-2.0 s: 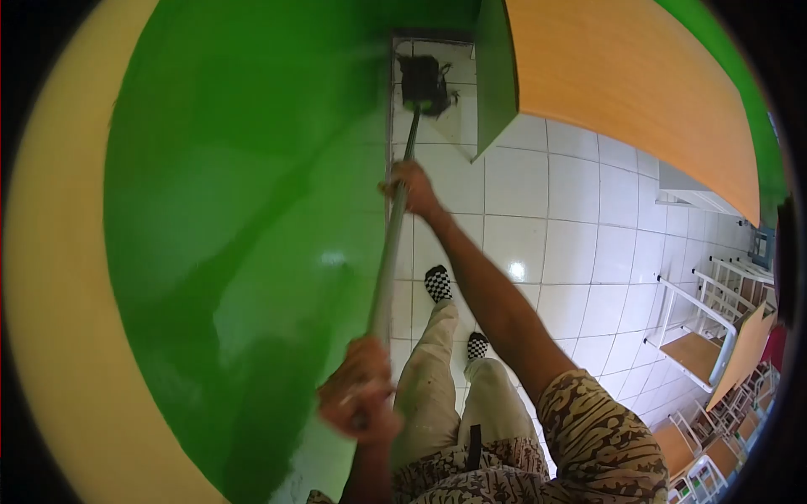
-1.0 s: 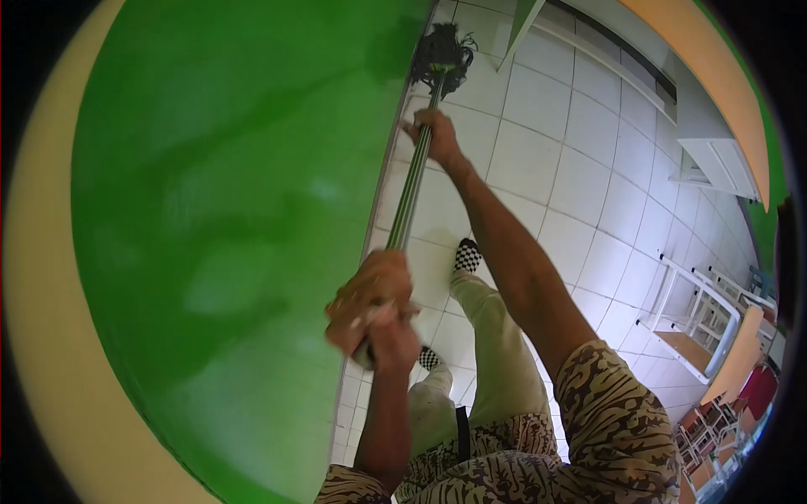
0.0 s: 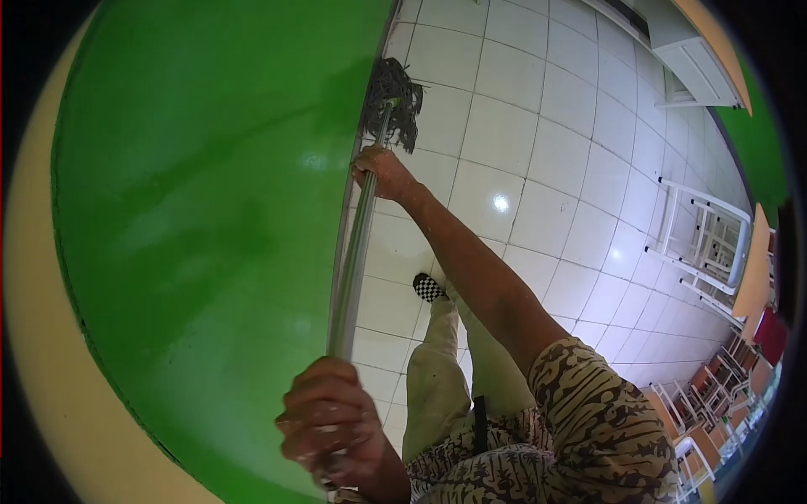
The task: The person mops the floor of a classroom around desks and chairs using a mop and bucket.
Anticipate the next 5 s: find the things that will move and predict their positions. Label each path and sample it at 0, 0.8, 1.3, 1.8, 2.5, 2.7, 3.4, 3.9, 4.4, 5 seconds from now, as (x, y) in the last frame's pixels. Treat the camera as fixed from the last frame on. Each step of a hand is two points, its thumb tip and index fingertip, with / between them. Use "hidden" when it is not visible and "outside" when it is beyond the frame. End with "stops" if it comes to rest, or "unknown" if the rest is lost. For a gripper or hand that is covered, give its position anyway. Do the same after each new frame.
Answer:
grey string mop with green clamp and metal handle: (367, 195) (545, 323) (359, 385) (474, 410) (558, 417) (456, 467) outside outside outside outside
left hand: (329, 476)/(351, 438) (482, 375)/(484, 384) outside unknown
right hand: (354, 181)/(360, 179) (548, 290)/(556, 298) (341, 339)/(351, 332) unknown

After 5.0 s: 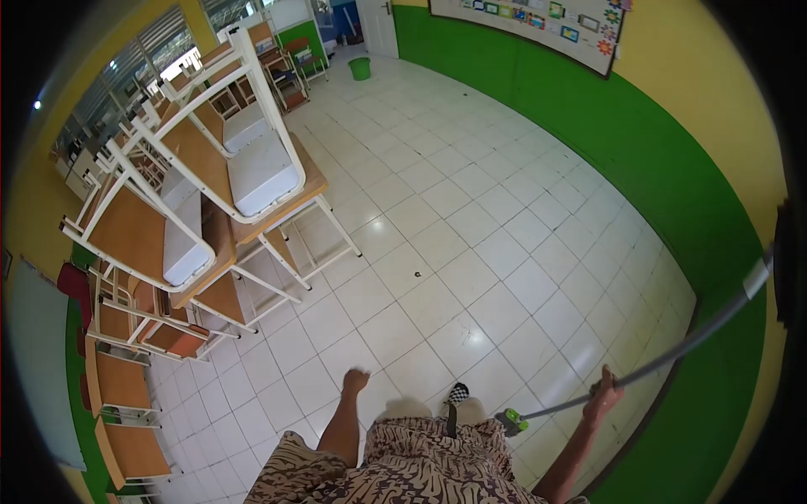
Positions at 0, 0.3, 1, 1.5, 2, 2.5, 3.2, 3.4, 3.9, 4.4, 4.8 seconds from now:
grey string mop with green clamp and metal handle: (620, 383) (570, 216) (480, 55) (425, 20) (396, 7) outside (357, 22) (358, 32) (340, 32) (351, 55) (354, 56)
left hand: (371, 372)/(364, 374) (362, 406)/(357, 413) (379, 129)/(378, 135) (370, 149)/(370, 154) (350, 70)/(347, 74) (355, 86)/(356, 90) (340, 36)/(340, 38) (351, 35)/(351, 37) (355, 42)/(354, 42) (353, 56)/(354, 59) (353, 53)/(355, 56)
right hand: (608, 367)/(605, 385) (550, 212)/(558, 225) (473, 53)/(471, 57) (421, 20)/(421, 23) (397, 3)/(397, 5) outside (354, 22)/(355, 24) (354, 32)/(355, 34) (338, 22)/(337, 23) (356, 52)/(357, 54) (357, 67)/(358, 69)

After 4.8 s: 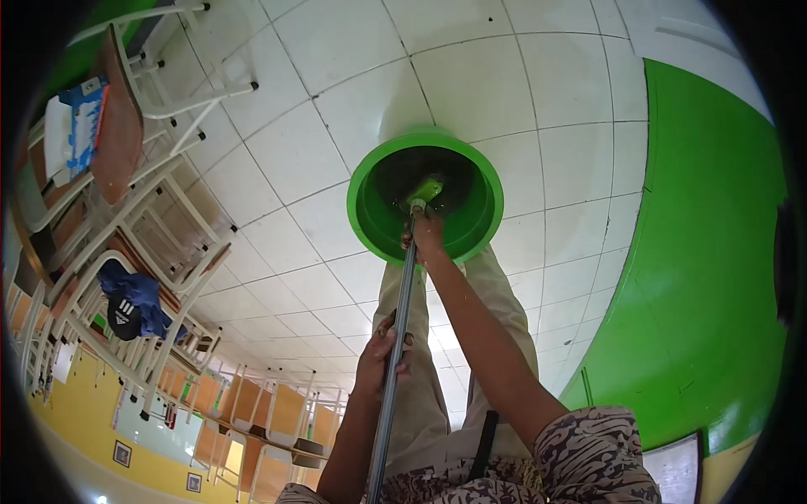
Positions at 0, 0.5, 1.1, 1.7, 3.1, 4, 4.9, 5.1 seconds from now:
grey string mop with green clamp and metal handle: (398, 334) (417, 326) (419, 326) (423, 337) (434, 321) (427, 321) (434, 363) (434, 380)
left hand: (393, 329)/(404, 311) (410, 218)/(405, 211) (400, 180)/(387, 183) (415, 199)/(428, 196) (413, 173)/(428, 173) (415, 227)/(445, 215) (433, 289)/(453, 289) (418, 300)/(437, 306)
right hand: (414, 203)/(411, 209) (436, 219)/(419, 231) (435, 218)/(420, 230) (438, 281)/(413, 289) (443, 284)/(415, 286) (476, 281)/(452, 282) (424, 219)/(429, 202) (446, 208)/(419, 206)

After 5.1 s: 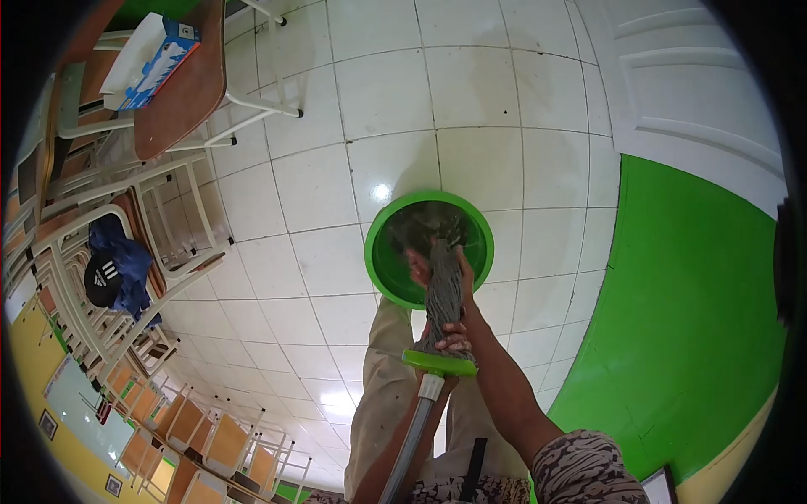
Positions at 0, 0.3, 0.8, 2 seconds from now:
left hand: (425, 318)/(444, 321) (444, 315)/(453, 321) (427, 323)/(449, 330) (458, 323)/(439, 310)
right hand: (457, 249)/(434, 246) (428, 260)/(425, 257) (461, 252)/(436, 250) (422, 269)/(433, 268)

